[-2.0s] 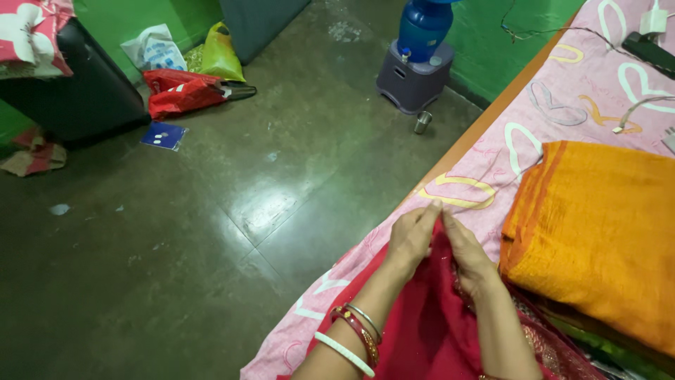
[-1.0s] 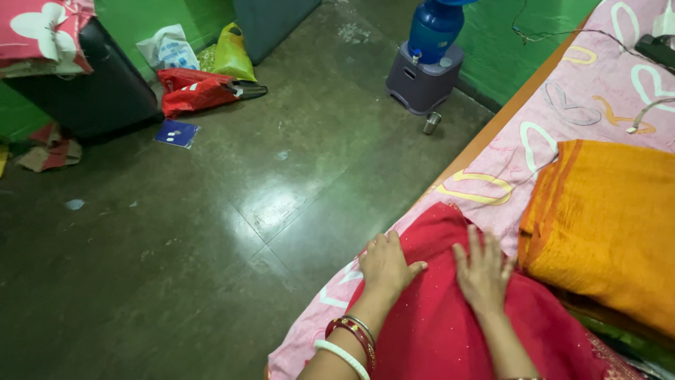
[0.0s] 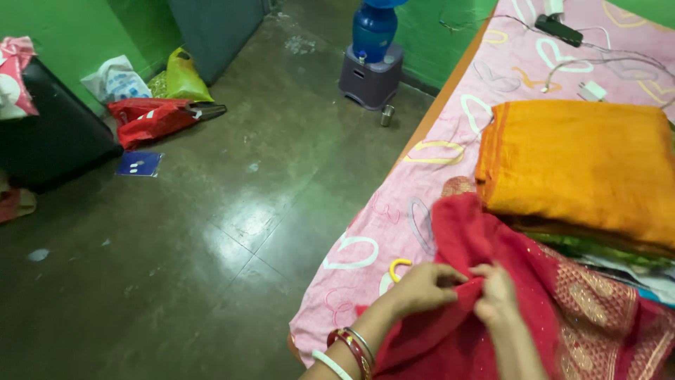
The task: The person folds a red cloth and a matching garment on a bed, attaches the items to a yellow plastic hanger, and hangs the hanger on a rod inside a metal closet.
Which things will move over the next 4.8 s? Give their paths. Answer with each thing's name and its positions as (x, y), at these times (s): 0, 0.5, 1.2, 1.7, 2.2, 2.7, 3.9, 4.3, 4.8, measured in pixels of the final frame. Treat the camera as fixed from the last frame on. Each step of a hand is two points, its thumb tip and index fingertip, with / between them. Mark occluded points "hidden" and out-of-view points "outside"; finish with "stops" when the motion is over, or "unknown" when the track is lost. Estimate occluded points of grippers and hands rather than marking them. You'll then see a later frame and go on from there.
red sari with gold border: (490, 301) (517, 338) (512, 340) (515, 333) (509, 327) (532, 309) (497, 305) (498, 312) (492, 313)
yellow plastic hanger: (401, 269) (428, 291) (397, 249) (381, 239) (381, 243) (380, 248) (472, 264) (460, 257) (484, 264)
left hand: (452, 295)/(458, 279) (430, 299)/(404, 252) (397, 256)/(392, 239) (394, 267)/(398, 238) (412, 267)/(367, 253) (387, 257)/(383, 253) (466, 278)/(464, 252) (440, 269)/(434, 245) (424, 275)/(402, 225)
right hand: (474, 267)/(479, 254) (575, 295)/(560, 285) (530, 310)/(528, 290) (529, 284)/(522, 273) (496, 304)/(491, 295) (573, 256)/(553, 236) (455, 251)/(419, 249) (471, 268)/(446, 250) (480, 262)/(465, 254)

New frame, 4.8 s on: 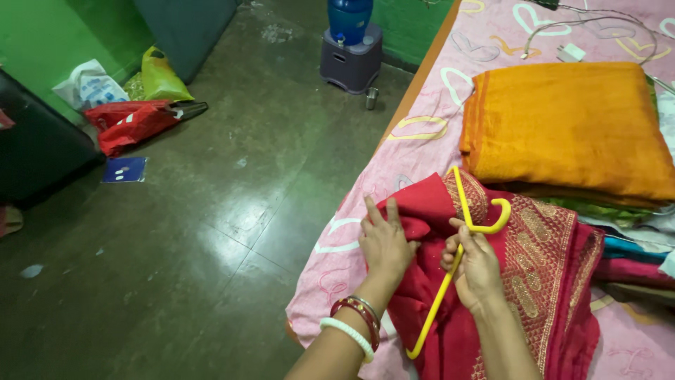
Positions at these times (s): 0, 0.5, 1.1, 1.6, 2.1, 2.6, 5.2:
red sari with gold border: (480, 274) (453, 252) (456, 261) (448, 260) (549, 291) (638, 340) outside
yellow plastic hanger: (469, 228) (532, 235) (518, 220) (522, 208) outside outside outside
left hand: (413, 246)/(388, 199) (353, 213)/(329, 208) (421, 344)/(443, 304) (435, 303)/(423, 284) (499, 269)/(456, 217) (502, 303)/(502, 280) outside/(568, 362)
right hand: (465, 227)/(451, 221) (526, 230)/(501, 225) (511, 223)/(492, 218) (512, 211)/(499, 206) outside outside outside

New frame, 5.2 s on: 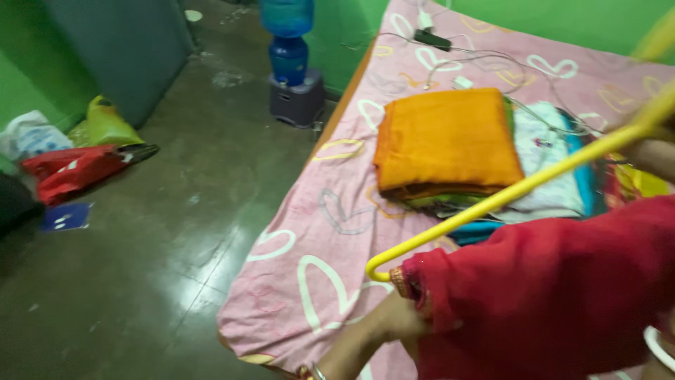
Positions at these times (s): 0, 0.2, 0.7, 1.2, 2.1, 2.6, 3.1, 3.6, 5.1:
red sari with gold border: (538, 296) (460, 269) (366, 241) (359, 248) (348, 242) (360, 248) (363, 246) (368, 253) (369, 245)
yellow plastic hanger: (639, 129) (428, 132) (291, 187) (292, 188) (292, 188) (292, 188) (292, 188) (330, 194) (286, 184)
red blouse with gold strings: hidden hidden (439, 275) (425, 299) (447, 281) (549, 296) (531, 281) (520, 276) (493, 277)
left hand: (459, 328)/(457, 297) (403, 316)/(396, 281) (322, 284)/(314, 279) (391, 331)/(368, 270) (323, 255)/(327, 249) (340, 253)/(332, 237) (340, 235)/(337, 215) (334, 236)/(330, 216) (337, 186)/(338, 183)
right hand: (577, 147)/(601, 139) (425, 141)/(434, 131) (304, 188)/(306, 161) (422, 233)/(439, 231) (457, 263)/(456, 247) (580, 270)/(591, 252) (417, 230)/(435, 207) (494, 213)/(493, 217) (406, 216)/(420, 204)

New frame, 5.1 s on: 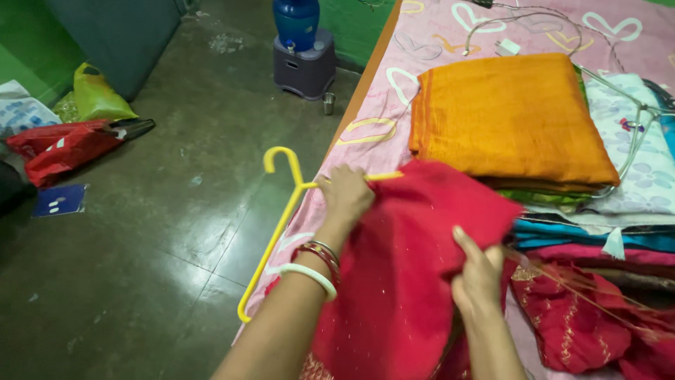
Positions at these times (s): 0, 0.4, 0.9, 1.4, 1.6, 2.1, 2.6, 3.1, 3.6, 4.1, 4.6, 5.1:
red sari with gold border: (406, 264) (388, 262) (386, 258) (384, 240) (384, 240) (384, 240) (384, 240) (384, 240) (384, 240) (391, 238) (394, 241) (385, 252)
yellow plastic hanger: (301, 186) (283, 194) (283, 194) (283, 194) (283, 194) (283, 194) (283, 194) (283, 194) (283, 194) (283, 194) (281, 193) (287, 196)
red blouse with gold strings: (585, 317) (585, 317) (561, 293) (556, 259) hidden hidden hidden hidden (563, 268) (559, 281) stops
left hand: (361, 185)/(360, 180) (347, 166)/(334, 159) (377, 209)/(376, 186) (374, 223)/(374, 188) (374, 220)/(375, 191) (375, 221)/(373, 193) (379, 212)/(368, 191) (370, 204)/(358, 183) (345, 188)/(318, 172) (313, 220)/(288, 216) (296, 218)/(292, 210) (405, 222)/(412, 204)
right hand: (456, 230)/(470, 213) (350, 177)/(348, 154) (415, 198)/(418, 191) (393, 213)/(399, 215) (381, 246)/(382, 247) (389, 214)/(397, 208) (393, 230)/(391, 224) (444, 235)/(439, 246) (552, 217)/(559, 207) (335, 218)/(344, 184) (341, 216)/(349, 192) (405, 174)/(407, 160)

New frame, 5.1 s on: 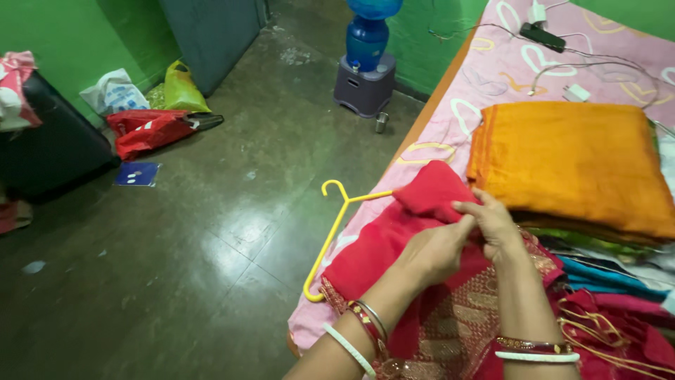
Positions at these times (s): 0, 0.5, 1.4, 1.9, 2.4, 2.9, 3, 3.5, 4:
red sari with gold border: (432, 269) (456, 282) (463, 294) (470, 280) (538, 254) (644, 254) (650, 269) outside outside
yellow plastic hanger: (347, 201) (347, 201) (380, 206) (409, 186) (631, 104) hidden hidden hidden hidden
left hand: (458, 244)/(467, 228) (496, 370)/(486, 306) (427, 256)/(407, 226) (427, 277)/(405, 246) (471, 224)/(465, 197) (568, 252)/(530, 189) (552, 203)/(516, 150) (566, 59)/(480, 65) (554, 75)/(513, 81)
right hand: (461, 198)/(463, 185) (536, 280)/(527, 270) (466, 207)/(465, 198) (420, 196)/(423, 190) (607, 142)/(600, 146) outside outside outside outside

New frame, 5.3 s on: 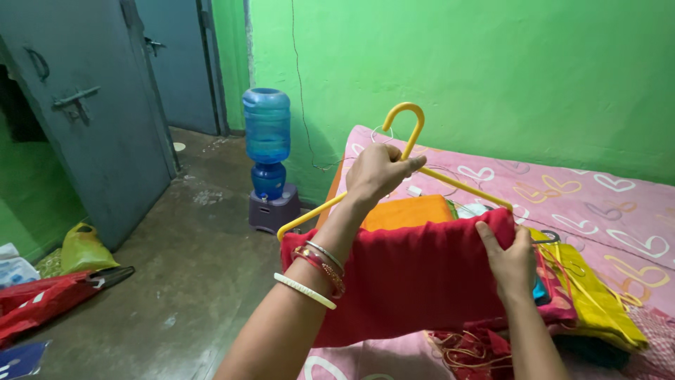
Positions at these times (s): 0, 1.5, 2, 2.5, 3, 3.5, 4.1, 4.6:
red sari with gold border: (406, 280) (401, 285) (412, 280) (400, 284) (397, 274) (421, 287) (433, 272) (426, 276)
yellow plastic hanger: (401, 163) (410, 169) (419, 166) (409, 167) (410, 178) (462, 153) (491, 140) (463, 151)
left hand: (425, 160)/(406, 175) (436, 170)/(411, 174) (445, 168)/(421, 171) (434, 172)/(405, 174) (431, 183)/(404, 185) (394, 212)/(387, 196) (397, 214)/(383, 195) (438, 240)/(429, 206)
right hand: (479, 225)/(508, 233) (482, 238)/(486, 229) (385, 239)/(390, 232) (402, 242)/(401, 235) (429, 198)/(430, 178) (472, 176)/(469, 170) (497, 163)/(496, 156) (475, 175)/(474, 167)

